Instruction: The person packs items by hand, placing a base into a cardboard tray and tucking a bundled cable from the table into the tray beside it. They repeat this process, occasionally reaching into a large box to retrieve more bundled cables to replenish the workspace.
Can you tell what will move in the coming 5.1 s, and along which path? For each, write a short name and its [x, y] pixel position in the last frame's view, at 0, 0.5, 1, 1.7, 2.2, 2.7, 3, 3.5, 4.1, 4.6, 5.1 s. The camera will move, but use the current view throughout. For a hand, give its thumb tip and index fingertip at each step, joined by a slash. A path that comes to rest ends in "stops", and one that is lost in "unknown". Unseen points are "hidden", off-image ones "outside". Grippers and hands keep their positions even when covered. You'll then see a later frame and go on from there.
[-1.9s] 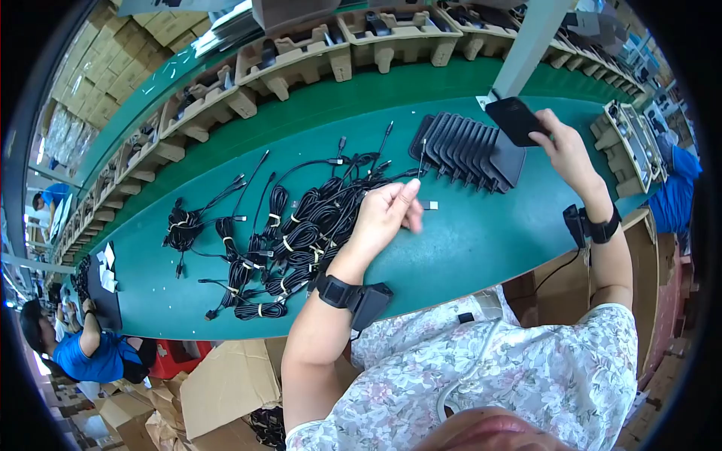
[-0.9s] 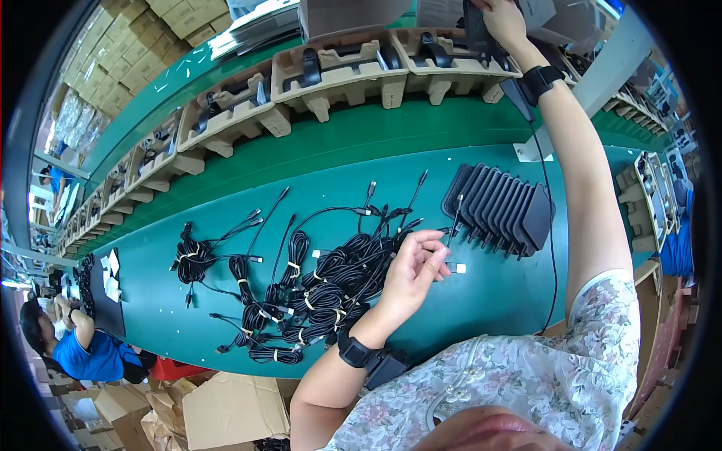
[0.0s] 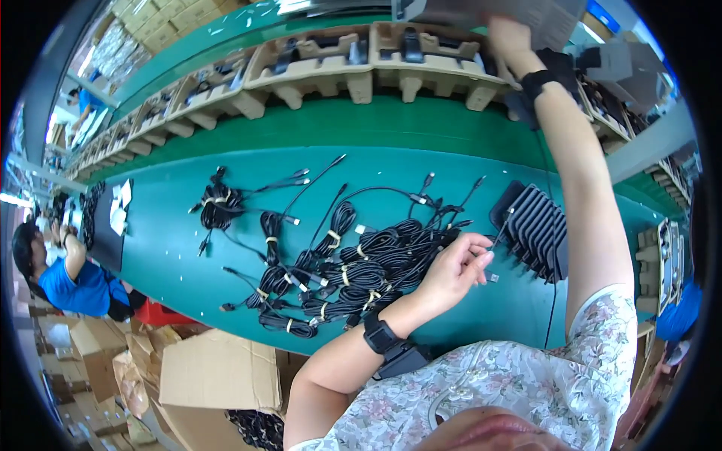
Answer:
black flat base: [572, 249] [572, 249] [572, 249] [572, 249] [572, 249] [572, 249] [572, 249] [572, 249] [572, 249] [566, 260] [572, 99]
bundled black cable: hidden hidden [348, 218] [495, 242] [580, 80] hidden hidden hidden hidden hidden hidden
left hand: [488, 257]/[488, 245] [498, 249]/[495, 242] [507, 249]/[507, 246] [492, 237]/[502, 232] [483, 256]/[489, 227] [481, 259]/[487, 237] unknown
right hand: [494, 26]/[491, 21] [413, 49]/[407, 42] [357, 232]/[346, 213] [507, 261]/[509, 230] [577, 85]/[580, 68] [537, 64]/[538, 65] [542, 68]/[548, 60] [554, 69]/[568, 79] [563, 163]/[571, 136] [565, 269]/[579, 232] [586, 114]/[587, 116]

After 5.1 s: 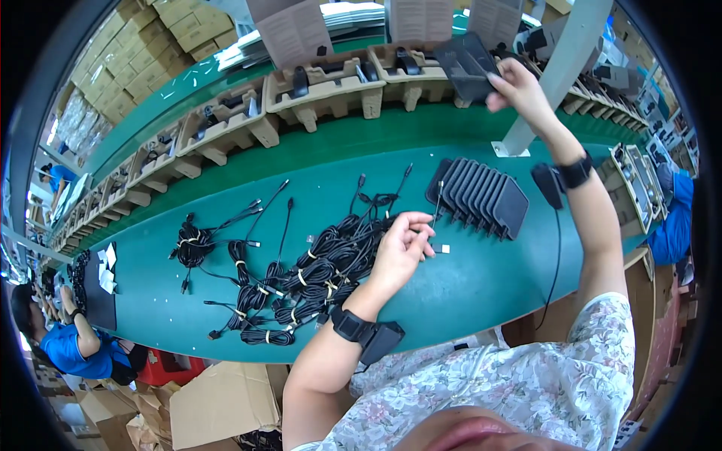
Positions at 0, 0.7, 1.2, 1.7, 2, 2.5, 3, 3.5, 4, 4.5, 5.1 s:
black flat base: [467, 67] [431, 74] hidden hidden hidden hidden [488, 72] [488, 72] hidden hidden hidden
black flat base: [511, 207] [511, 207] [511, 207] [511, 207] [511, 207] [511, 207] [511, 207] [511, 207] [511, 207] [525, 208] [533, 223]
bundled black cable: hidden hidden [330, 243] [422, 139] [410, 200] [460, 60] hidden hidden hidden hidden hidden
left hand: [426, 235]/[429, 220] [434, 227]/[437, 214] [447, 222]/[448, 214] [411, 185]/[421, 181] [415, 197]/[416, 189] [431, 221]/[429, 204] [432, 235]/[430, 219] [431, 236]/[431, 221] [430, 229]/[430, 214] [427, 222]/[427, 211] [438, 233]/[434, 214]
right hand: [491, 75]/[493, 77] [406, 76]/[407, 67] [334, 247]/[329, 232] [420, 118]/[410, 125] [421, 186]/[414, 177] [476, 70]/[472, 49] [439, 65]/[442, 64] [439, 65]/[444, 65] [474, 111]/[468, 96] [528, 226]/[531, 174] [552, 220]/[546, 174]

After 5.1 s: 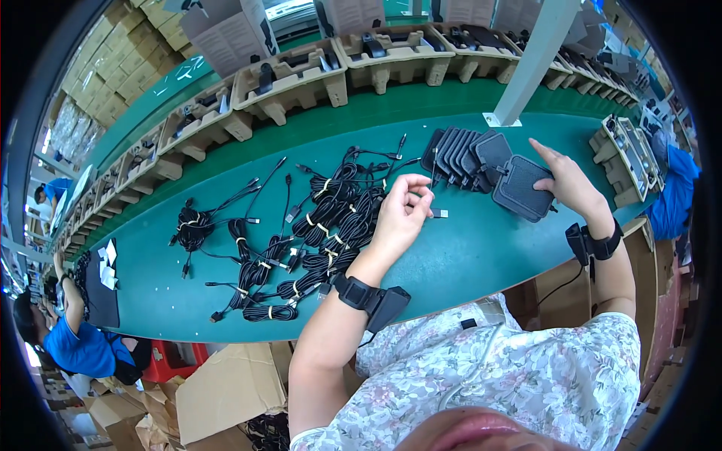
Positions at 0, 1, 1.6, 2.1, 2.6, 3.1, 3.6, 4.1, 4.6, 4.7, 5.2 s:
black flat base: [523, 187] [545, 182] [545, 182] [545, 182] [545, 182] [545, 182] [545, 182] [545, 182] hidden hidden hidden
black flat base: [493, 156] [429, 49] [417, 32] [435, 34] [435, 34] [435, 34] hidden hidden hidden hidden hidden
bundled black cable: [332, 184] [332, 184] [332, 184] [328, 187] [388, 99] [401, 169] [431, 30] hidden hidden hidden hidden
left hand: [431, 199]/[426, 181] [431, 196]/[419, 173] [439, 199]/[434, 187] [444, 198]/[439, 188] [404, 167]/[412, 149] [381, 163]/[405, 161] [432, 197]/[441, 194] [432, 200]/[438, 192] [441, 193]/[442, 189] [437, 192]/[439, 189] [433, 177]/[441, 195]
right hand: [543, 185]/[533, 140] [442, 40]/[447, 41] [415, 32]/[422, 26] [339, 194]/[349, 176] [394, 103]/[379, 102] [421, 168]/[402, 147] [438, 27]/[430, 14] [425, 33]/[424, 29] [425, 32]/[423, 25] [422, 31]/[420, 25] [457, 57]/[454, 45]

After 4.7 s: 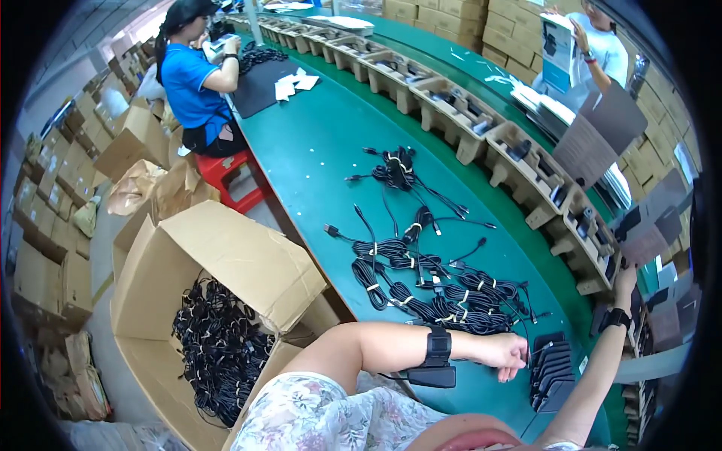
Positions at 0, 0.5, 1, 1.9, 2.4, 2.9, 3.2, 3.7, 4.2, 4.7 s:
black flat base: hidden hidden [551, 432] [567, 412] [646, 294] [625, 277] [619, 271] [619, 286] stops
bundled black cable: [485, 283] [485, 283] [485, 283] [485, 283] [485, 283] [485, 283] [485, 283] [485, 282] [574, 310] [600, 293]
left hand: [523, 364]/[523, 363] [535, 355]/[522, 368] [531, 356]/[524, 364] [525, 357]/[519, 363] [520, 358]/[516, 365] [523, 360]/[521, 367] [524, 363]/[520, 367] [527, 359]/[527, 355] [541, 328]/[544, 330] [537, 344]/[542, 330]
right hand: [624, 265]/[626, 260] [618, 309]/[626, 301] [555, 421]/[573, 413] [552, 411]/[574, 411] [645, 289]/[648, 286] [639, 267]/[636, 267] [631, 269]/[633, 271] [497, 285]/[503, 279] [582, 312]/[567, 309] [603, 308]/[610, 290]

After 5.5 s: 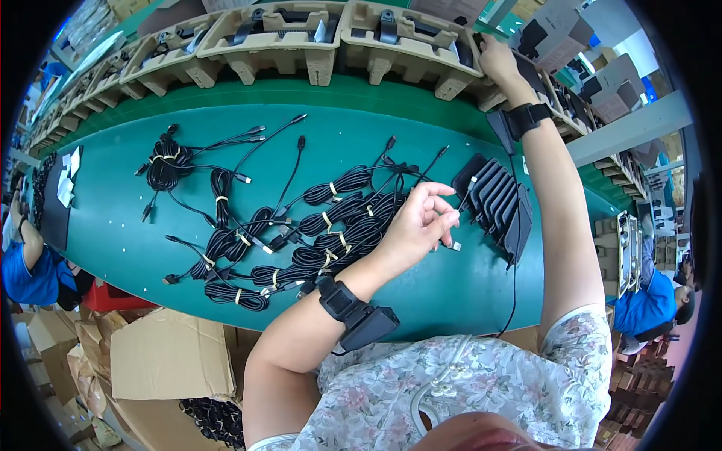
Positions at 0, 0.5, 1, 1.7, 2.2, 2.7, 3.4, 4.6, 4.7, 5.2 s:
black flat base: [517, 229] [517, 229] [517, 229] [519, 205] [462, 194] [493, 40] [501, 59] stops
bundled black cable: [336, 186] [336, 186] [336, 186] [336, 186] [336, 186] [336, 186] [338, 173] [452, 179] [487, 102] [480, 48]
left hand: [457, 216]/[452, 193] [458, 221]/[453, 200] [453, 217]/[453, 199] [466, 216]/[461, 197] [459, 207]/[465, 208] [457, 202]/[460, 204] [462, 204]/[460, 197] [449, 190]/[446, 177] [451, 193]/[448, 176] [455, 203]/[456, 189]
right hand: [482, 42]/[484, 37] [493, 47]/[497, 44] [527, 159]/[539, 130] [536, 204]/[536, 195] [489, 154]/[475, 148] [502, 35]/[508, 45] [350, 181]/[349, 163] [474, 181]/[467, 154] [506, 116]/[500, 82] [479, 38]/[484, 29]

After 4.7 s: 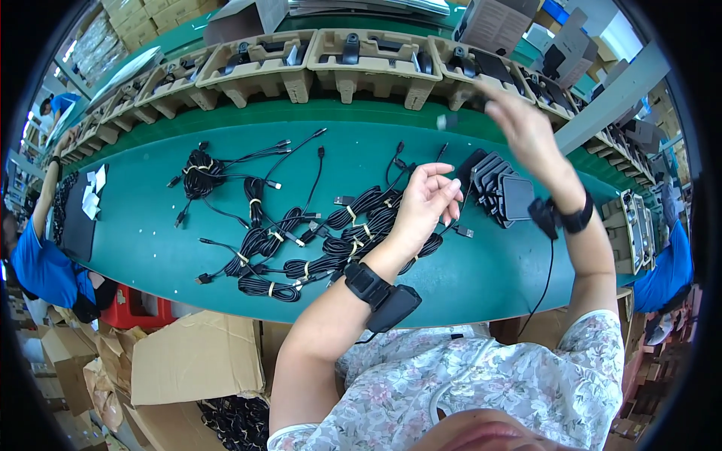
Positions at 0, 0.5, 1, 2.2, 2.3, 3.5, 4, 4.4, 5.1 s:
black flat base: [518, 197] [518, 197] [518, 197] [514, 197] [514, 199] [449, 52] [455, 60] stops
bundled black cable: [474, 101] [467, 58] hidden hidden hidden hidden hidden hidden hidden
bundled black cable: [354, 210] [354, 210] [354, 210] [354, 210] [354, 210] [354, 210] [344, 215] [411, 122] [476, 144]
right hand: [492, 110]/[483, 83] [465, 49]/[468, 41] [459, 40]/[467, 45] [518, 210]/[518, 170] [517, 212]/[520, 173] [457, 54]/[464, 61] [367, 214]/[356, 193] [412, 129]/[404, 131] [499, 140]/[489, 122]

